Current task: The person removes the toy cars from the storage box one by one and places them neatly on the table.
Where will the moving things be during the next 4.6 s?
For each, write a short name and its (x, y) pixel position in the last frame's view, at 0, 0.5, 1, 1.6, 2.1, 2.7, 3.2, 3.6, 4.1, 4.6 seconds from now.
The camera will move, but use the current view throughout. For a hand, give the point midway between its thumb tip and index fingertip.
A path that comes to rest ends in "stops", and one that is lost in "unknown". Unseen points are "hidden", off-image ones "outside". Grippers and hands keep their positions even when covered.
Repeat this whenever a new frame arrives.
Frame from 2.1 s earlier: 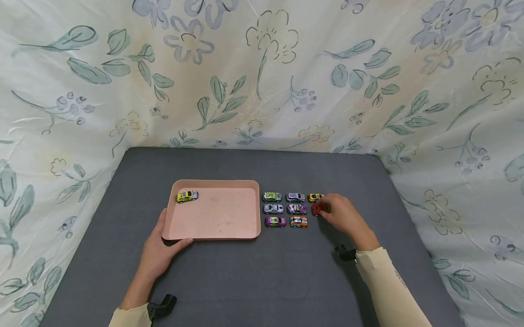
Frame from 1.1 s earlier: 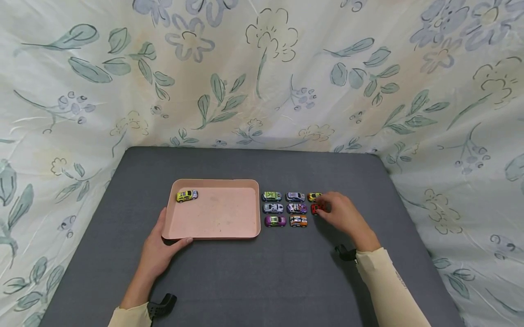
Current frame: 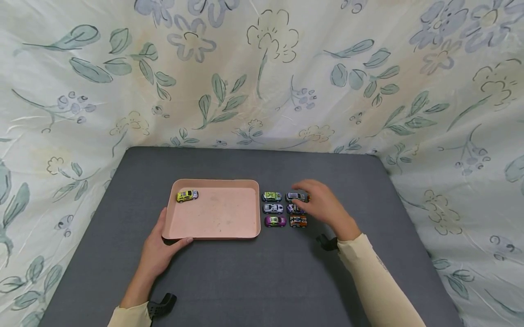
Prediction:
right hand: (294, 196) (280, 191) (267, 189) (254, 185) (245, 183) (235, 182) (226, 184) (219, 184) (212, 187) (207, 190)

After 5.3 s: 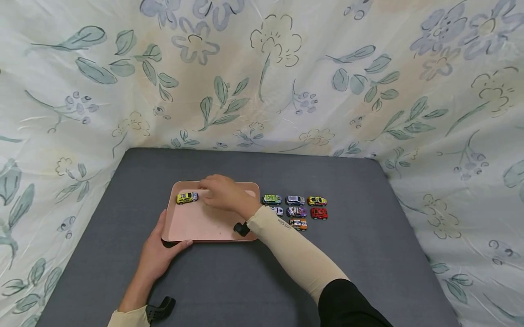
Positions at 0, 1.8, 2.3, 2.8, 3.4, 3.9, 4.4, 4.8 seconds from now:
lime-yellow toy car with white end: (187, 198) (186, 198) hidden hidden (194, 197) (202, 195) (210, 195) (216, 196)
right hand: (201, 194) (182, 198) unknown

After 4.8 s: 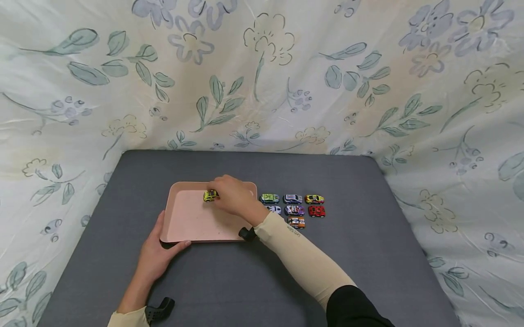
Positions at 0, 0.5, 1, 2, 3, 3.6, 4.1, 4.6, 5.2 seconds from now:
lime-yellow toy car with white end: (212, 195) (214, 194) (218, 195) (234, 196) (255, 196) (268, 197) (277, 198) (285, 201) (298, 205)
right hand: (213, 195) (214, 194) (219, 195) (235, 195) (255, 196) (268, 199) (278, 200) (286, 202) (301, 207)

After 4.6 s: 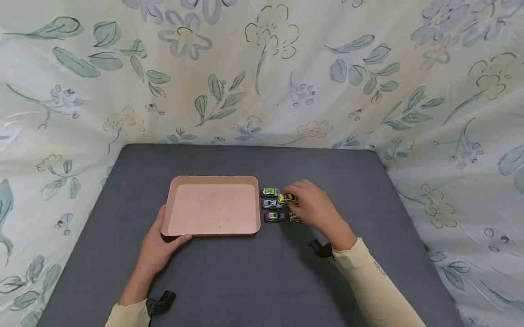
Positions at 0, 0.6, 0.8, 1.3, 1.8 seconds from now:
lime-yellow toy car with white end: (287, 198) (299, 202) (306, 206) (316, 210) (321, 214)
right hand: (288, 199) (303, 204) (307, 207) (318, 210) (323, 215)

